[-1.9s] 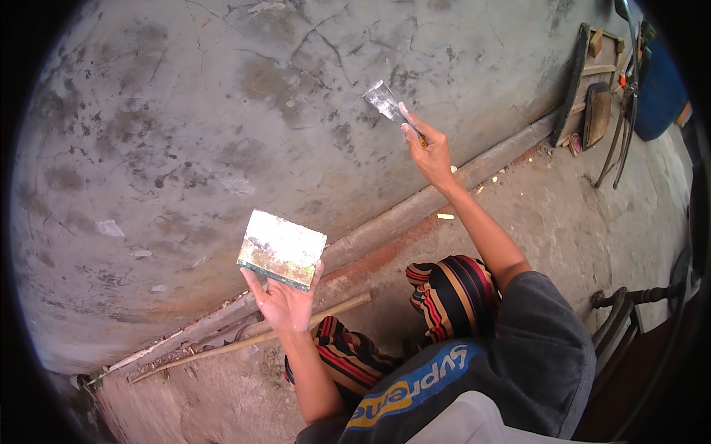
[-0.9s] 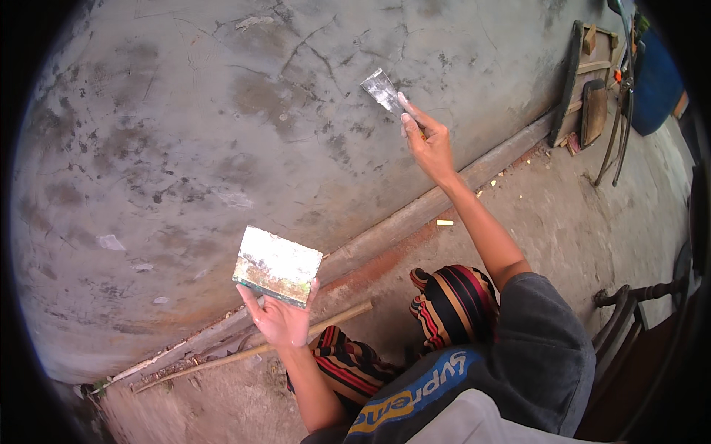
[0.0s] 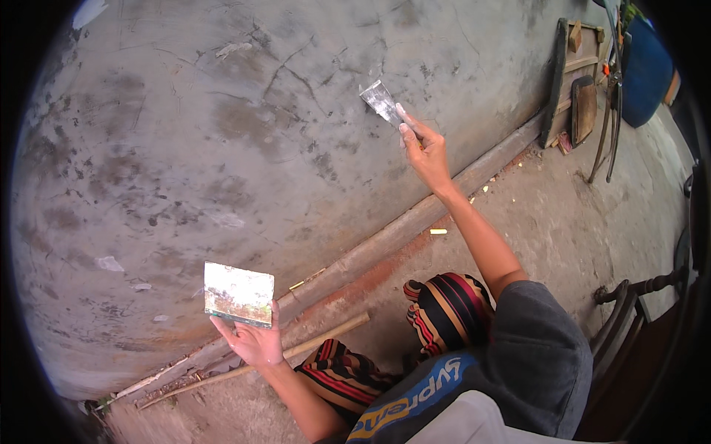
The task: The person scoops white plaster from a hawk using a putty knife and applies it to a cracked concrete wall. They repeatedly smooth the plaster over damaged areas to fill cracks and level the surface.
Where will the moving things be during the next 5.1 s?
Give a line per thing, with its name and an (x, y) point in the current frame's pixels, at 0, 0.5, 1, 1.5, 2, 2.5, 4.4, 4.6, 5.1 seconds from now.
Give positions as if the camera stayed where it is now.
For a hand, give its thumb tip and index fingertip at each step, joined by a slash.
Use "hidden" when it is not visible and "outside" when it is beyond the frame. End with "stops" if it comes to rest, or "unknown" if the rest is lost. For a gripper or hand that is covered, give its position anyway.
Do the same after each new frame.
metal putty knife with wooden handle: (392, 113) (397, 112) (393, 94) (387, 97) (416, 108) (435, 65) (445, 116) (450, 101) (456, 89)
right hand: (400, 125)/(396, 104) (404, 124)/(401, 106) (407, 113)/(402, 94) (395, 110)/(393, 90) (420, 121)/(425, 99) (437, 85)/(443, 67) (449, 119)/(455, 106) (451, 115)/(456, 102) (454, 102)/(458, 89)

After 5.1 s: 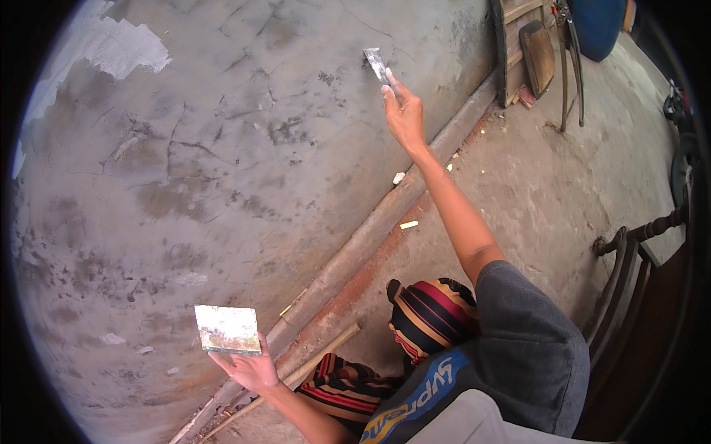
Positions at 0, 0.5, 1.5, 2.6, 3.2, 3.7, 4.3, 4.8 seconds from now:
metal putty knife with wooden handle: (383, 78) (404, 75) (390, 143) (377, 150) (373, 103) (296, 224) (328, 203) (319, 210)
right hand: (384, 92)/(387, 77) (406, 82)/(411, 71) (391, 149)/(393, 138) (379, 154)/(381, 137) (373, 119)/(375, 97) (321, 217)/(297, 214) (341, 206)/(321, 201) (337, 210)/(315, 204)

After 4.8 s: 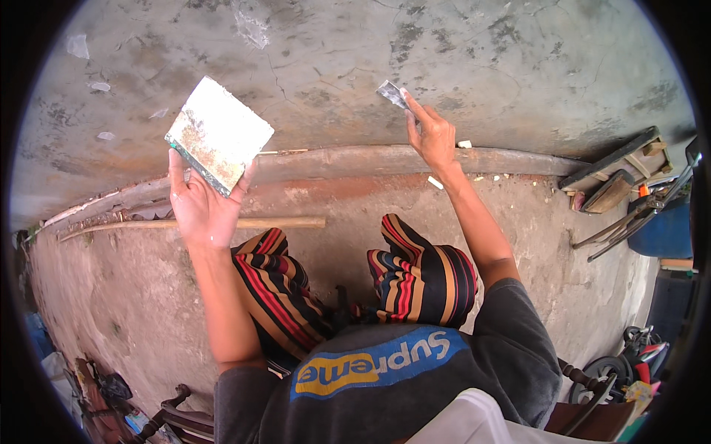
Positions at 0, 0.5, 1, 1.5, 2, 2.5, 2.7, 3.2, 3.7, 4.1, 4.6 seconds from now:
metal putty knife with wooden handle: (402, 102) (357, 88) (319, 105) (458, 159) (433, 151) (379, 144) (369, 143) (378, 170) (387, 26) (383, 17) (403, 23)
square plaster-covered hawk plate: (219, 135) (213, 136) (211, 136) (246, 134) (296, 146) (280, 136) (283, 137) (279, 134) (250, 136) stops
left hand: (175, 156)/(205, 124) (169, 162)/(197, 127) (170, 159)/(198, 127) (196, 147)/(230, 123) (254, 144)/(291, 130) (241, 128)/(274, 114) (257, 130)/(285, 120) (254, 134)/(276, 124) (224, 137)/(245, 123) stops
right hand: (415, 117)/(408, 94) (379, 104)/(365, 81) (339, 120)/(323, 94) (459, 162)/(451, 144) (429, 162)/(444, 124) (415, 164)/(385, 143) (408, 154)/(374, 138) (413, 168)/(384, 157) (442, 43)/(384, 31) (435, 30)/(380, 17) (455, 51)/(404, 25)

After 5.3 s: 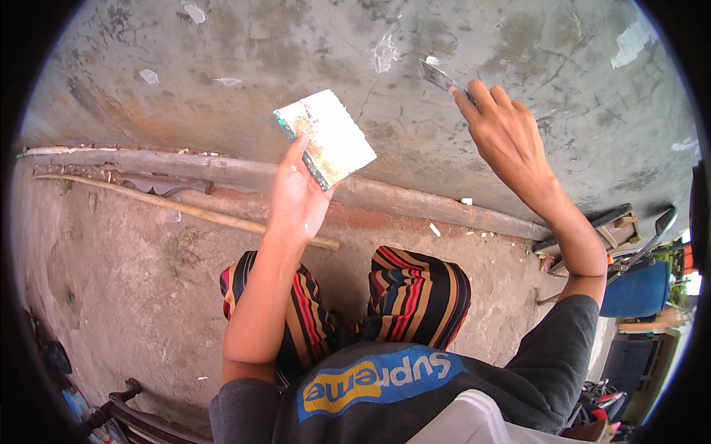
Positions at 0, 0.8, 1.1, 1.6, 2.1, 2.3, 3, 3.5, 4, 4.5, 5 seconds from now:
metal putty knife with wooden handle: (453, 87) (467, 76) (467, 65) (466, 84) (484, 91) (477, 117) (445, 105) (453, 108) (434, 95) (443, 106) (465, 106)
left hand: (304, 129)/(321, 123) (301, 129)/(320, 122) (303, 130)/(319, 124) (302, 129)/(319, 123) (307, 130)/(324, 123) (307, 131)/(323, 123) (298, 140)/(313, 130) (295, 144)/(307, 130) (296, 146)/(302, 132) (292, 146)/(305, 131) (295, 145)/(308, 128)
right hand: (488, 118)/(464, 89) (505, 96)/(483, 78) (510, 76)/(482, 63) (513, 107)/(480, 80) (523, 138)/(494, 91) (485, 158)/(482, 115) (432, 113)/(444, 99) (446, 112)/(453, 97) (421, 98)/(443, 88) (437, 108)/(451, 96) (459, 103)/(466, 88)

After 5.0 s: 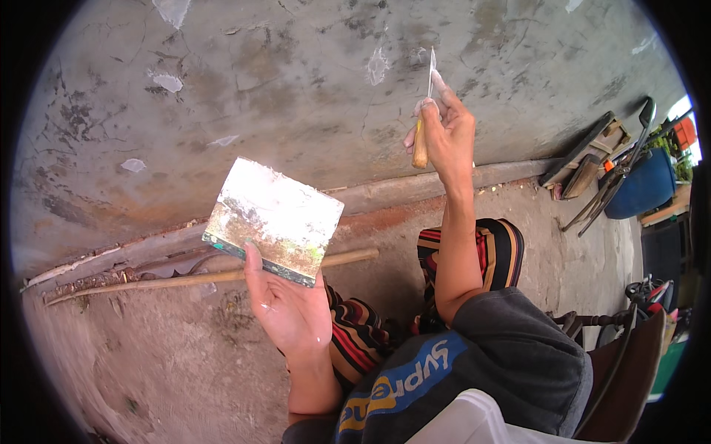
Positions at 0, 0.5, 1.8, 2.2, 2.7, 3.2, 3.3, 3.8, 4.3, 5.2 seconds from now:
metal putty knife with wooden handle: (428, 102) (414, 100) (402, 95) (400, 105) (401, 135) (390, 178) (393, 190) (414, 193) (417, 198) (432, 195)
square plaster-covered hawk plate: (273, 221) hidden (271, 225) (270, 225) (269, 224) (308, 218) (314, 217) (307, 219) (300, 223) (332, 238)
right hand: (418, 103)/(422, 78) (405, 105)/(417, 80) (392, 113)/(404, 79) (393, 118)/(404, 88) (409, 141)/(393, 107) (405, 194)/(379, 171) (409, 200)/(381, 182) (432, 213)/(403, 194) (423, 211)/(405, 204) (444, 199)/(426, 178)

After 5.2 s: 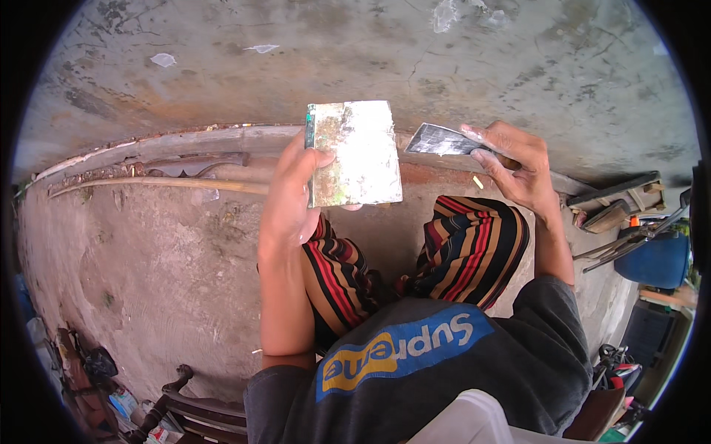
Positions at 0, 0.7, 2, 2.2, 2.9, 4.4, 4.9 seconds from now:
metal putty knife with wooden handle: (467, 144) (465, 142) (509, 39) (506, 38) (513, 33) (474, 45) (446, 33)
square plaster-covered hawk plate: (353, 153) (367, 145) (368, 143) (366, 142) (365, 141) (372, 147) (377, 154)
left hand: (326, 153)/(339, 126) (337, 143)/(352, 124) (343, 141)/(350, 116) (345, 138)/(350, 113) (342, 140)/(348, 114) (347, 144)/(347, 109) (352, 157)/(358, 118)
right hand: (477, 154)/(466, 125) (479, 151)/(461, 125) (520, 46)/(514, 51) (516, 43)/(509, 45) (527, 41)/(525, 49) (474, 47)/(461, 52) (450, 33)/(433, 38)

